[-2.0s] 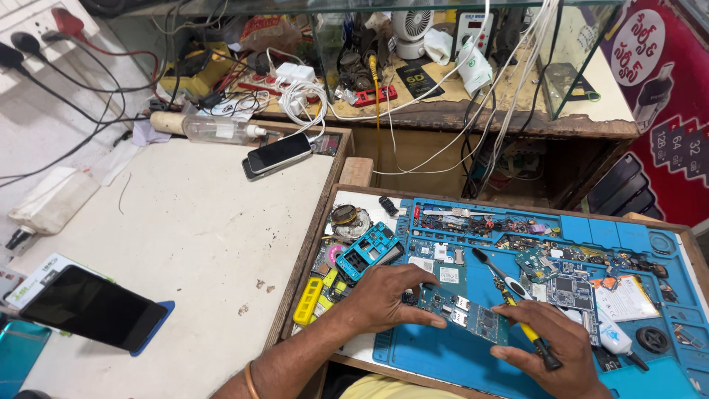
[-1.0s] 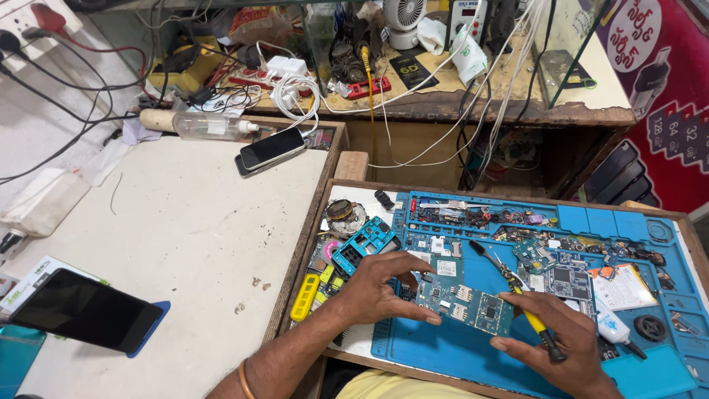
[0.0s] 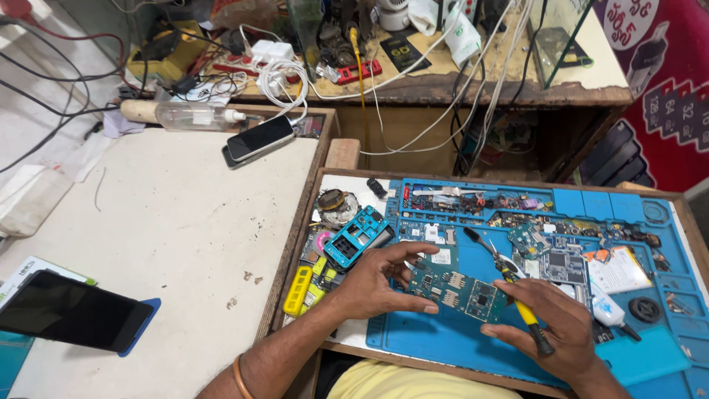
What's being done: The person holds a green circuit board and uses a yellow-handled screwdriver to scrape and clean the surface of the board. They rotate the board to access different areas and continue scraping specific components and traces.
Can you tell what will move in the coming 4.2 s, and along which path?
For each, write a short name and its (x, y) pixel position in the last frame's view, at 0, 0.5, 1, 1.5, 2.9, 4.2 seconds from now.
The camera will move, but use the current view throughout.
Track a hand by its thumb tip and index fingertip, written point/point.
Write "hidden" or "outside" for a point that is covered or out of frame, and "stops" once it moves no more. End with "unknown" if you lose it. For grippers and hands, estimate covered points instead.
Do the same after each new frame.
green circuit board: (455, 290) (450, 304) (427, 270) (422, 254) (459, 302) (520, 255)
yellow-handled screwdriver: (524, 310) (509, 314) (517, 318) (500, 328) (509, 311) (564, 281)
left hand: (429, 314)/(435, 256) (449, 337)/(452, 281) (437, 295)/(432, 246) (430, 279)/(420, 234) (456, 301)/(460, 264) (496, 277)/(501, 256)
right hand: (488, 334)/(503, 283) (480, 340)/(486, 285) (503, 321)/(494, 295) (492, 331)/(476, 312) (483, 316)/(484, 299) (532, 277)/(537, 267)

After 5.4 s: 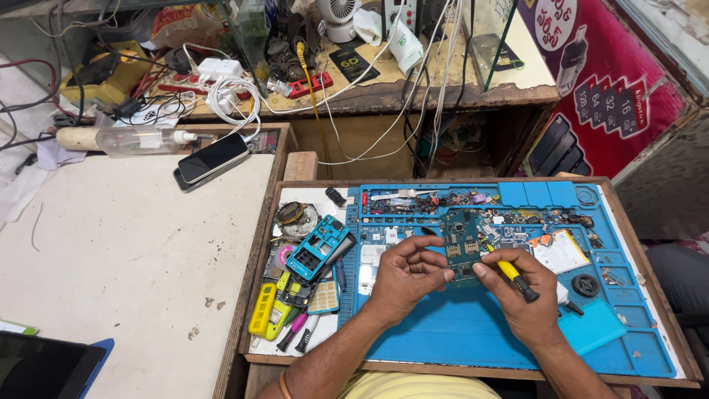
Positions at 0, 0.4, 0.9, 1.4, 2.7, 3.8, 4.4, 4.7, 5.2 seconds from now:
green circuit board: (463, 248) (460, 246) (452, 252) (457, 254) (455, 256) (455, 257) (454, 260) (452, 260) (453, 266)
yellow-handled screwdriver: (506, 268) (507, 270) (495, 275) (490, 278) (491, 276) (489, 273) (490, 276) stops
left hand: (448, 276)/(443, 244) (456, 283)/(450, 250) (453, 272)/(448, 250) (452, 272)/(454, 258) (448, 267)/(446, 248) (451, 275)/(449, 260) (454, 279)/(448, 272) (455, 278)/(443, 273) (457, 285)/(451, 273)
right hand: (481, 271)/(485, 262) (480, 272)/(484, 262) (470, 282)/(471, 272) (469, 278)/(467, 279) (472, 273)/(466, 275) (475, 275)/(465, 268) (475, 278)/(467, 272) stops

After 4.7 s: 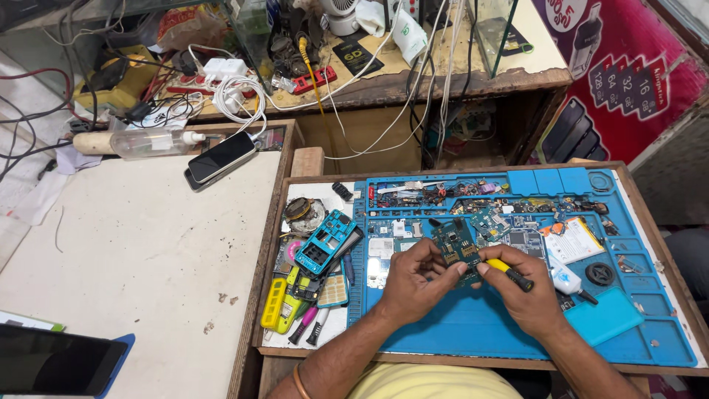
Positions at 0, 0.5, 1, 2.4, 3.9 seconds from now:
green circuit board: (459, 250) (460, 256) (456, 249) (465, 253) (466, 264)
left hand: (461, 268)/(449, 264) (463, 275)/(456, 264) (457, 263)/(450, 257) (452, 264)/(451, 247) (456, 266)/(459, 259)
right hand: (482, 268)/(475, 261) (482, 269)/(476, 265) (485, 263)/(472, 258) (492, 256)/(481, 248) (477, 268)/(480, 258)

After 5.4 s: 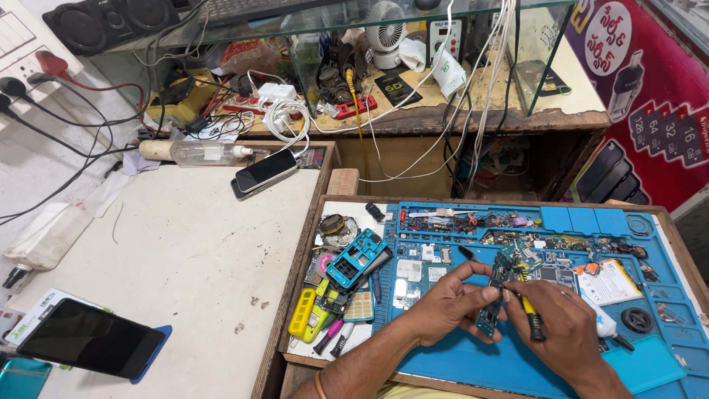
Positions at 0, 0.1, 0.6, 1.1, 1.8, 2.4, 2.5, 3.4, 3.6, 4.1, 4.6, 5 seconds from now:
green circuit board: (496, 293) (496, 293) (497, 292) (496, 293) (498, 295) (484, 283) (484, 279) (488, 286) (490, 285) (486, 288) (475, 277) (473, 278)
yellow-handled screwdriver: (527, 304) (527, 304) (530, 304) (529, 304) (528, 303) (549, 297) (548, 294) (539, 302) (540, 301) (536, 309) (531, 332) (515, 326)
left hand: (492, 290)/(496, 276) (492, 289)/(496, 277) (491, 287)/(500, 280) (487, 283)/(498, 278) (493, 291)/(502, 277) (479, 285)/(484, 272) (486, 292)/(487, 278) (490, 301)/(489, 297) (493, 301)/(493, 295) (488, 304)/(482, 303) (479, 291)/(474, 290) (482, 291)/(481, 290)
right hand: (507, 300)/(512, 285) (507, 299)/(511, 285) (508, 299)/(514, 290) (508, 300)/(513, 287) (510, 299)/(517, 288) (526, 291)/(528, 278) (523, 292)/(526, 271) (513, 304)/(518, 273) (514, 302)/(521, 271) (507, 309)/(518, 277) (508, 325)/(510, 317) (492, 321)/(496, 308)

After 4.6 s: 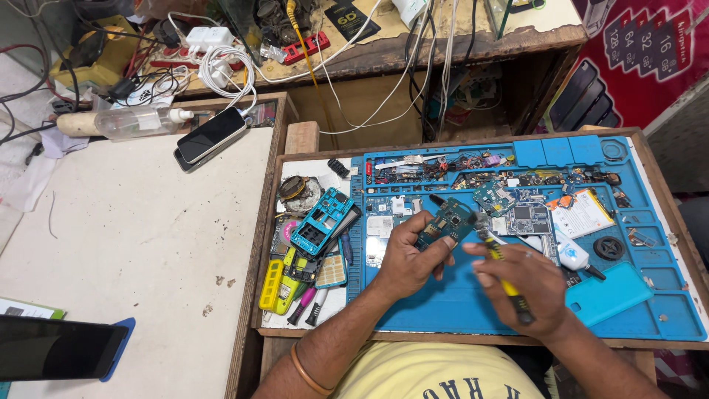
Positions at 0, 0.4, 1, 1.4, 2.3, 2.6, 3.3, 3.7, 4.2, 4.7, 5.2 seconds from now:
green circuit board: (445, 226) (443, 228) (437, 220) (423, 209) (444, 219) (448, 223) (462, 232) (459, 228) (448, 226) (450, 228) (453, 228)
yellow-handled screwdriver: (503, 277) (487, 272) (482, 259) (478, 264) (513, 246) (517, 244) (524, 233) (534, 238) (493, 274) (482, 268) (481, 269)
left hand: (450, 240)/(445, 240) (453, 241)/(452, 240) (445, 230)/(442, 235) (431, 218)/(428, 222) (453, 231)/(447, 234) (457, 237)/(454, 236) (468, 252)/(458, 251) (454, 236)/(447, 212) (421, 212)/(428, 178) (434, 221)/(427, 179) (436, 224)/(436, 180)
right hand: (480, 272)/(482, 265) (464, 269)/(467, 257) (458, 270)/(461, 245) (454, 277)/(453, 251) (484, 247)/(491, 229) (489, 245)/(495, 227) (503, 232)/(498, 221) (508, 240)/(508, 225) (473, 270)/(470, 259) (464, 273)/(460, 259) (462, 275)/(459, 258)

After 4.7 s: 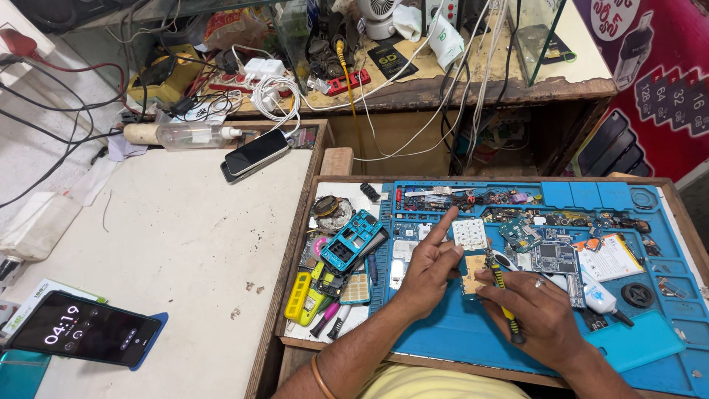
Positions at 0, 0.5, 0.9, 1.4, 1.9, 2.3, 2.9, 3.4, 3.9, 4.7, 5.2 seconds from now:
green circuit board: (474, 257) (477, 257) (475, 255) (504, 281) (466, 271) (473, 270) (482, 259) (477, 257) (475, 257) (481, 250) (481, 252)
yellow-handled screwdriver: (504, 299) (503, 299) (503, 301) (556, 277) (515, 278) (517, 279) (525, 274) (519, 276) (519, 277) (526, 283) (527, 282)
left hand: (459, 248)/(454, 208) (460, 251)/(463, 210) (464, 255)/(464, 217) (490, 287)/(498, 252) (474, 259)/(458, 217) (479, 261)/(467, 217) (485, 276)/(483, 246) (478, 271)/(478, 240) (479, 271)/(478, 241) (492, 279)/(494, 266) (488, 281)/(490, 269)
right hand: (485, 303)/(483, 287) (483, 305)/(481, 286) (477, 310)/(481, 289) (520, 279)/(524, 260) (493, 285)/(485, 270) (496, 279)/(487, 272) (504, 271)/(496, 263) (497, 278)/(489, 267) (496, 280)/(489, 266) (501, 285)/(504, 263) (501, 284)/(503, 262)

